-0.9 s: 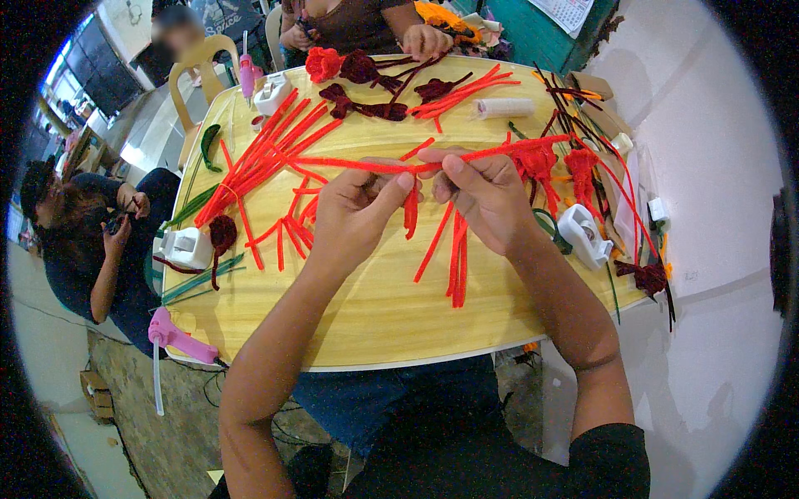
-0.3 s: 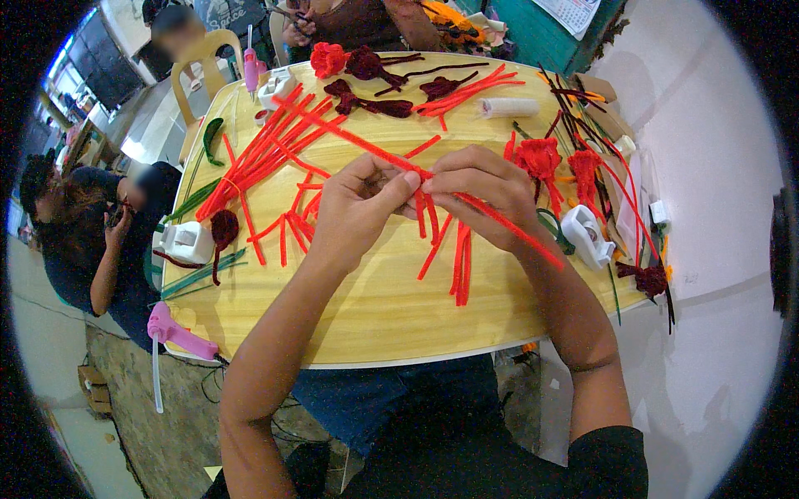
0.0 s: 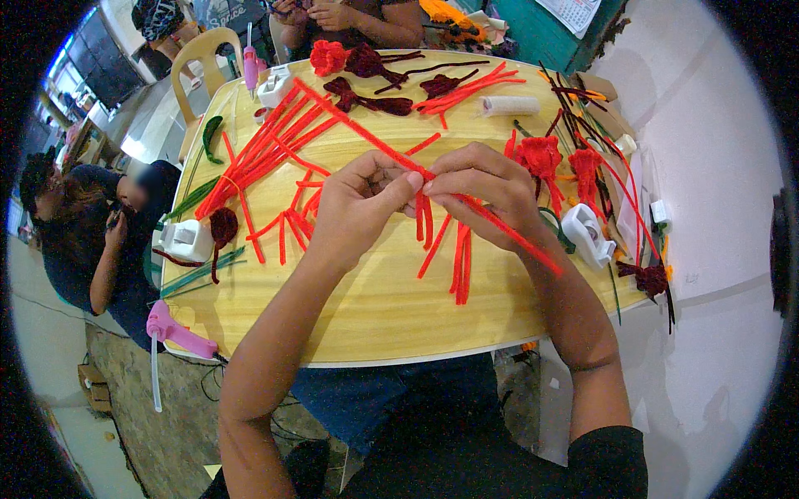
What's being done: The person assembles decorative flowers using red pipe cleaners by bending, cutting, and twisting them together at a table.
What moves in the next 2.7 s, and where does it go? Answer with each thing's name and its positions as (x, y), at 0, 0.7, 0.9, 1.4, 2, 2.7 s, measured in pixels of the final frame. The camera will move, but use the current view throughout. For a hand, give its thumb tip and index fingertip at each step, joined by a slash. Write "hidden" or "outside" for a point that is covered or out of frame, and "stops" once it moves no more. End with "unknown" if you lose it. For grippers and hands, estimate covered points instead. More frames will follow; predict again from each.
left hand: (415, 175)/(415, 173) (429, 186)/(418, 182) (414, 173)/(405, 187) (414, 182)/(404, 189) (422, 178)/(410, 184) (417, 179)/(416, 168)
right hand: (439, 200)/(438, 188) (443, 174)/(450, 163) (438, 178)/(440, 162) (437, 183)/(430, 167) (435, 175)/(430, 173) (466, 147)/(452, 147)

